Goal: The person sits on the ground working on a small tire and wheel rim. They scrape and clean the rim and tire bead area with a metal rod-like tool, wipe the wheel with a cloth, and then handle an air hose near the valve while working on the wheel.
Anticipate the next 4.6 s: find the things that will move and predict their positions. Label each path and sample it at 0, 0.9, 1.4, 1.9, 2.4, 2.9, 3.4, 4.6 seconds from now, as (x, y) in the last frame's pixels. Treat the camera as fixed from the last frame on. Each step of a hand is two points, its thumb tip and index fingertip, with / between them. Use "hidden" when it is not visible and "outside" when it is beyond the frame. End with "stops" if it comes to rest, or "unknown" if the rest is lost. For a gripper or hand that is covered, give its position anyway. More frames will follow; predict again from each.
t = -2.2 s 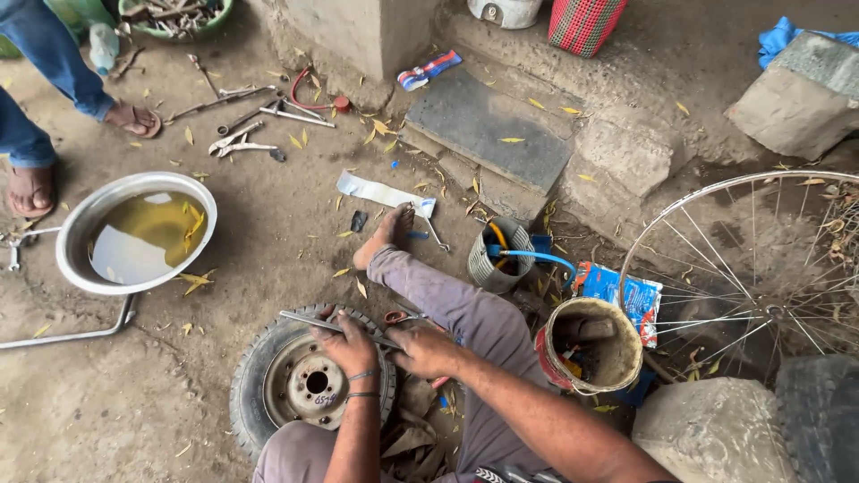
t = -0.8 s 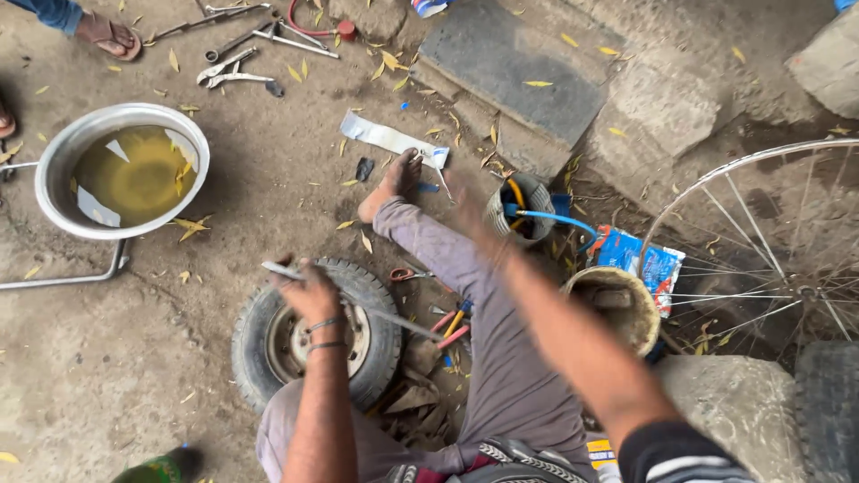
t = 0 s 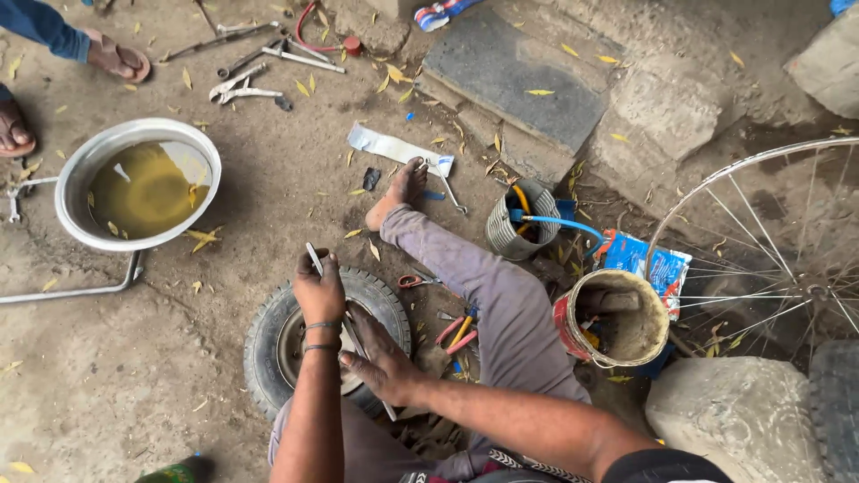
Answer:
metal T-handle socket wrench: (350, 331) (391, 292) (369, 284) (351, 319) (348, 307) (348, 304) (358, 311) (378, 287)
left hand: (330, 254)/(327, 252) (356, 339)/(359, 324) (376, 336)/(372, 325) (362, 330)/(357, 327) (321, 297)/(312, 283) (317, 296)/(302, 287) (303, 285)/(294, 287) (294, 329)/(297, 330)
right hand: (347, 359)/(361, 305) (377, 330)/(374, 296) (389, 324)/(372, 297) (394, 333)/(374, 313) (390, 321)/(374, 301) (403, 323)/(410, 296) (396, 262)/(377, 253) (384, 305)/(389, 296)

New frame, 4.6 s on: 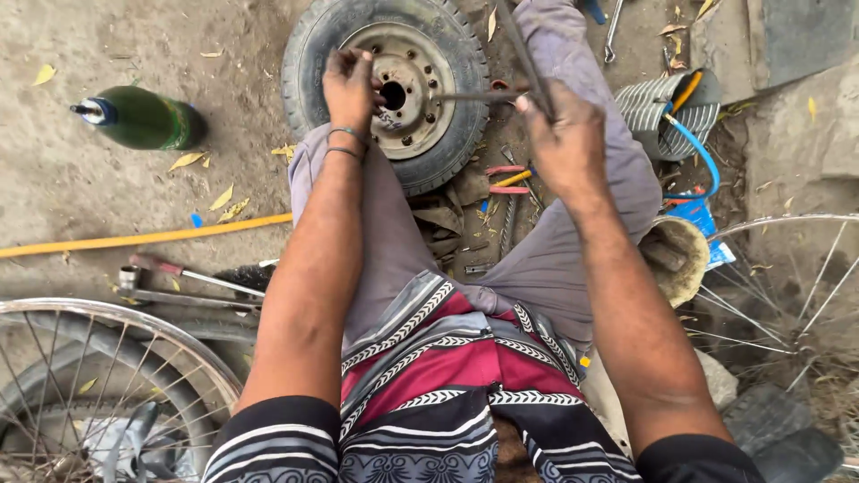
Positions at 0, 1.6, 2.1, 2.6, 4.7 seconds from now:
metal T-handle socket wrench: (528, 74) (493, 33) (509, 50) (565, 40) (473, 24)
left hand: (372, 47)/(371, 51) outside (401, 34)/(404, 33) (376, 52)/(371, 55) unknown
right hand: (519, 101)/(527, 94) (634, 40)/(662, 15) (499, 101)/(514, 83) (551, 59)/(558, 34) (458, 49)/(443, 69)

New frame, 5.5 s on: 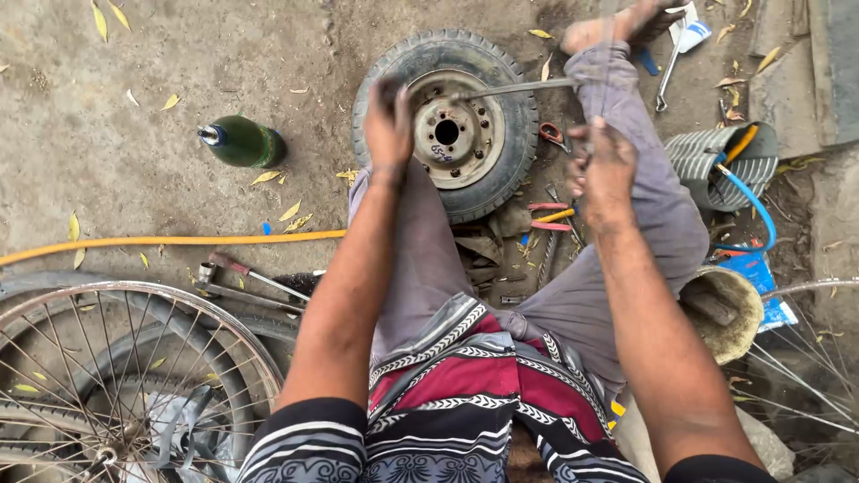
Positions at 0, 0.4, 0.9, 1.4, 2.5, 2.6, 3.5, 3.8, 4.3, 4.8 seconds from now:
metal T-handle socket wrench: (597, 81) (606, 71) (484, 15) (590, 131) (462, 68) (462, 61) outside (460, 33) (498, 42) (447, 80)
left hand: (412, 73)/(403, 63) (417, 94)/(402, 77) (439, 104)/(431, 95) (418, 107)/(416, 97) (441, 111)/(440, 77) (438, 97)/(435, 72) outside (477, 26)/(469, 26) (400, 84)/(398, 65) (434, 101)/(428, 90)
right hand: (594, 119)/(575, 135) (548, 111)/(581, 115) (504, 83)/(520, 68) (559, 147)/(573, 159) (529, 120)/(536, 104) (520, 111)/(524, 90) (489, 92)/(510, 100) (483, 116)/(502, 115) (504, 87)/(517, 88) (467, 130)/(481, 136)

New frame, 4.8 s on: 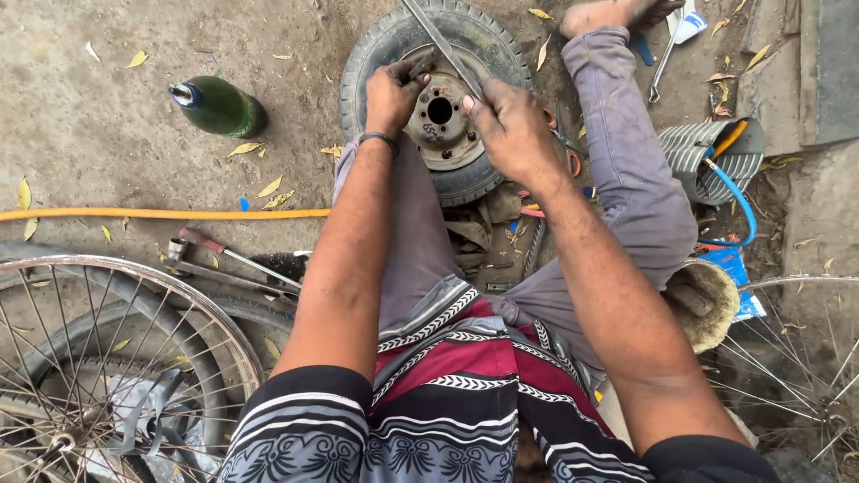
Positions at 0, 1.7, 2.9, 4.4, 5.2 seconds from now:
metal T-handle socket wrench: (446, 50) (443, 72) (433, 115) (445, 130) (509, 121)
right hand: (467, 102)/(481, 111) (433, 113)/(430, 117) (428, 158)/(435, 148) (479, 199)/(490, 193) (528, 182)/(524, 178)

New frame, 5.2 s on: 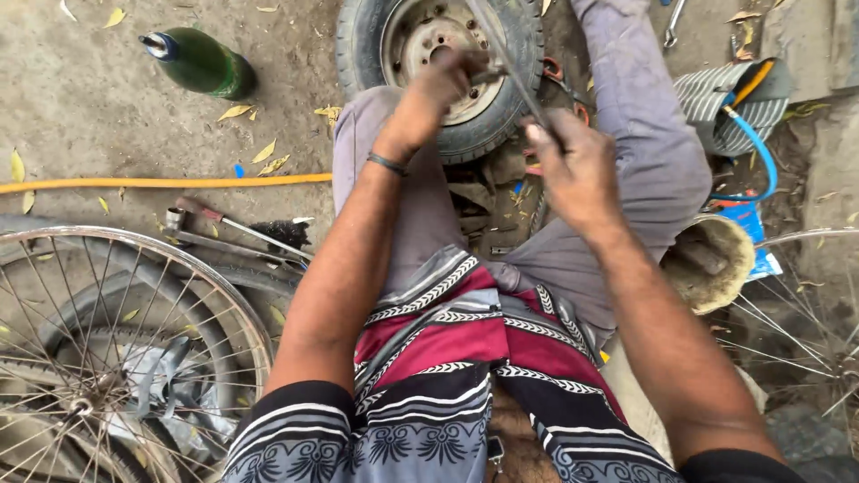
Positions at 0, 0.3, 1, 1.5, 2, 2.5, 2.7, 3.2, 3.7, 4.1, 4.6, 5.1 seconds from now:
metal T-handle socket wrench: (507, 64) (510, 86) (497, 73) (485, 66) (510, 72) (552, 79) (551, 82) (554, 72) (541, 70) (600, 135) (633, 131) hidden
left hand: (470, 78)/(484, 57) (489, 114)/(495, 93) (488, 101)/(496, 40) (500, 24)/(489, 27) (523, 28)/(514, 22) (507, 100)/(517, 84) (517, 103)/(530, 80) (585, 33)/(561, 7) (576, 65)/(565, 54) (639, 64)/(630, 63) (380, 119)/(372, 93) (396, 172)/(398, 132)
right hand: (528, 130)/(524, 127) (545, 142)/(545, 136) (527, 163)/(542, 155) (528, 163)/(532, 155) (508, 155)/(508, 150) (568, 149)/(563, 140) (561, 156)/(552, 151) (555, 151)/(550, 136) (562, 147)/(556, 140) (532, 184)/(551, 158) (672, 94)/(656, 121) unknown

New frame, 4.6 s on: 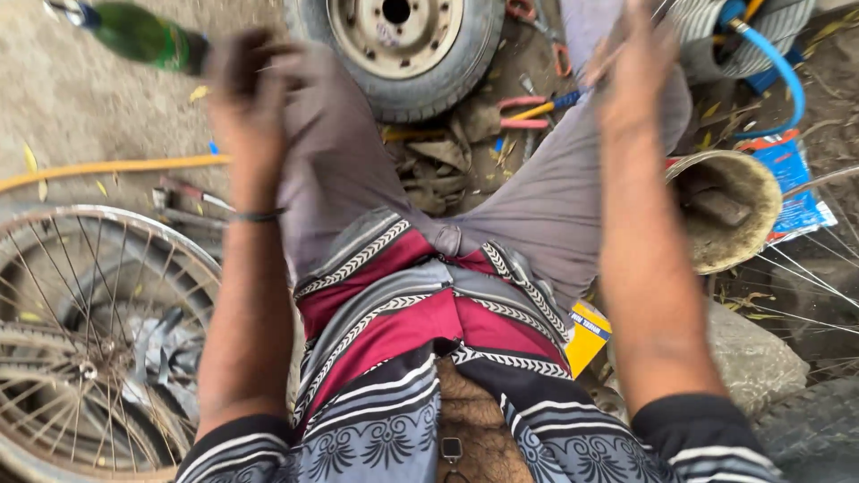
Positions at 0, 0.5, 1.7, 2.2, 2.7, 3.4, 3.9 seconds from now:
metal T-handle socket wrench: (611, 56) hidden outside outside outside outside hidden
dirty olive-brown cloth rag: (440, 161) (440, 161) (486, 97) (450, 116) (456, 92) (450, 52) (431, 90)
left hand: (287, 58)/(272, 29) (318, 117)/(313, 72) (557, 164)/(542, 54) (488, 28)/outside (449, 45)/(457, 29) outside/(406, 1) (433, 39)/(449, 41)

